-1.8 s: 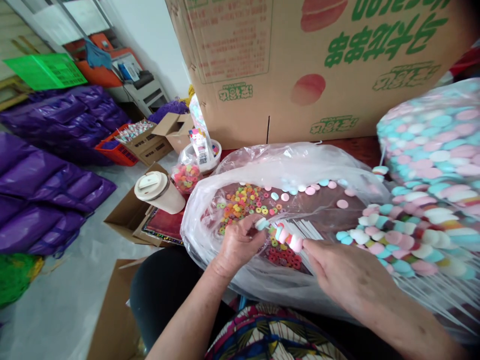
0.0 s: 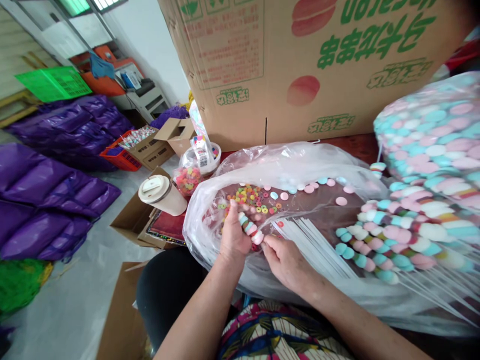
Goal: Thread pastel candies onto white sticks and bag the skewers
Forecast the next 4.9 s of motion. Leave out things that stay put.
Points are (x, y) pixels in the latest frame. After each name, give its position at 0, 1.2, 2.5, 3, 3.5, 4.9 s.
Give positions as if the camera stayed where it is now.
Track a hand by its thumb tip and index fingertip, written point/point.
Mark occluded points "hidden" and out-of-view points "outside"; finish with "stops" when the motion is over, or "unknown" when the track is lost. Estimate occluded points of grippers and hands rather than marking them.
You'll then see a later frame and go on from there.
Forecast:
pastel candy skewer on white stick: hidden hidden (270, 225) (289, 243) (273, 226) (262, 229)
left hand: (230, 197)/(243, 209) (267, 199)/(269, 200) (266, 220)/(267, 216) (261, 219)/(262, 220) (258, 220)/(255, 218) (257, 225)/(256, 220)
right hand: (266, 242)/(264, 253) (333, 205)/(332, 211) (270, 223)/(257, 219) (267, 219)/(263, 225) (268, 224)/(263, 226) (277, 238)/(271, 234)

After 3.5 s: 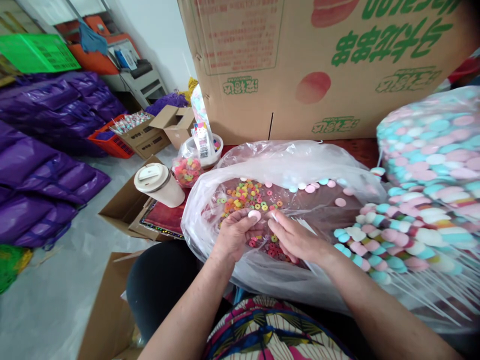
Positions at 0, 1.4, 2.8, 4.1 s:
pastel candy skewer on white stick: (275, 223) (262, 226) (286, 222) (299, 203)
round pink candy: (254, 215) (254, 218) (285, 221) (299, 202)
left hand: (261, 216)/(257, 214) (257, 221)/(256, 216) (267, 214)/(271, 211) (284, 204)/(291, 204)
right hand: (269, 221)/(264, 223) (276, 235)/(270, 231) (293, 231)/(287, 233) (305, 207)/(297, 207)

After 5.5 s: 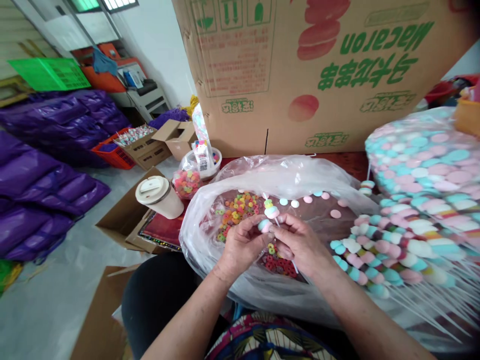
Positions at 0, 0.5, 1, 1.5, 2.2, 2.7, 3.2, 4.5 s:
pastel candy skewer on white stick: (275, 218) (274, 219) (276, 220) (278, 242) (268, 239) (261, 233) (254, 245) (280, 242)
round pink candy: (274, 215) (273, 216) (276, 218) (281, 243) (269, 240) (262, 233) hidden (285, 245)
round blue and white candy: (265, 226) (265, 230) (267, 229) (254, 227) (258, 232) (253, 224) (248, 235) (276, 237)
left hand: (274, 236)/(268, 219) (270, 236)/(264, 228) (274, 231)/(275, 228) (261, 231)/(259, 226) (258, 242)/(264, 231) (252, 231)/(247, 216) (249, 217)/(251, 232) (258, 231)/(262, 230)
right hand: (271, 224)/(273, 226) (268, 227)/(271, 230) (268, 227)/(267, 231) (291, 251)/(285, 254) (277, 248)/(270, 247) (276, 248)/(270, 254) (267, 262)/(256, 259) (292, 252)/(288, 256)

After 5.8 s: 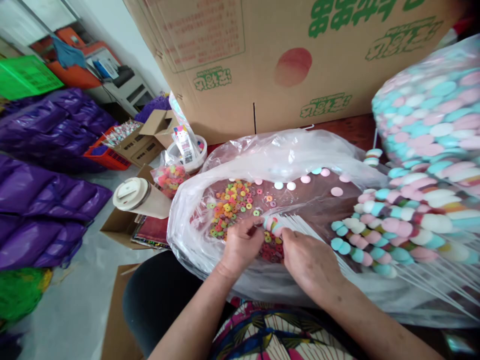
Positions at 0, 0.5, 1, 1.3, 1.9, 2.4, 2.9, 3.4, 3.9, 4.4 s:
pastel candy skewer on white stick: (275, 227) (276, 227) (280, 223) (278, 222) (288, 178) (276, 214) (270, 203) (277, 229) (273, 227) (271, 226)
round blue and white candy: hidden hidden hidden hidden hidden hidden (260, 218) (246, 210) (246, 210) (251, 212)
left hand: (254, 225)/(260, 218) (256, 215)/(255, 214) (256, 212)/(256, 209) (262, 214)/(259, 211) (279, 191)/(284, 188) (267, 210)/(265, 201) (265, 219)/(264, 211) (251, 214)/(246, 205) (249, 215)/(246, 206) (248, 221)/(251, 210)
right hand: (290, 239)/(283, 242) (289, 237)/(290, 247) (292, 233)/(293, 246) (291, 233)/(289, 242) (290, 184)/(289, 187) (267, 215)/(266, 211) (262, 215)/(262, 213) (294, 243)/(289, 247) (291, 241)/(285, 243) (287, 241)/(282, 241)

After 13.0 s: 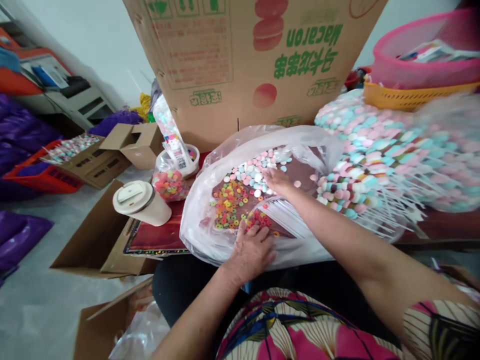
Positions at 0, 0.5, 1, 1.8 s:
large translucent plastic bag: (266, 197) (270, 198) (278, 193) (268, 197)
left hand: (274, 255)/(274, 244) (280, 232)/(279, 231) (246, 243)/(246, 245) (256, 229)/(261, 220)
right hand: (267, 171)/(271, 172) (301, 224)/(294, 225) (273, 207)/(265, 210) (278, 227)/(265, 220)

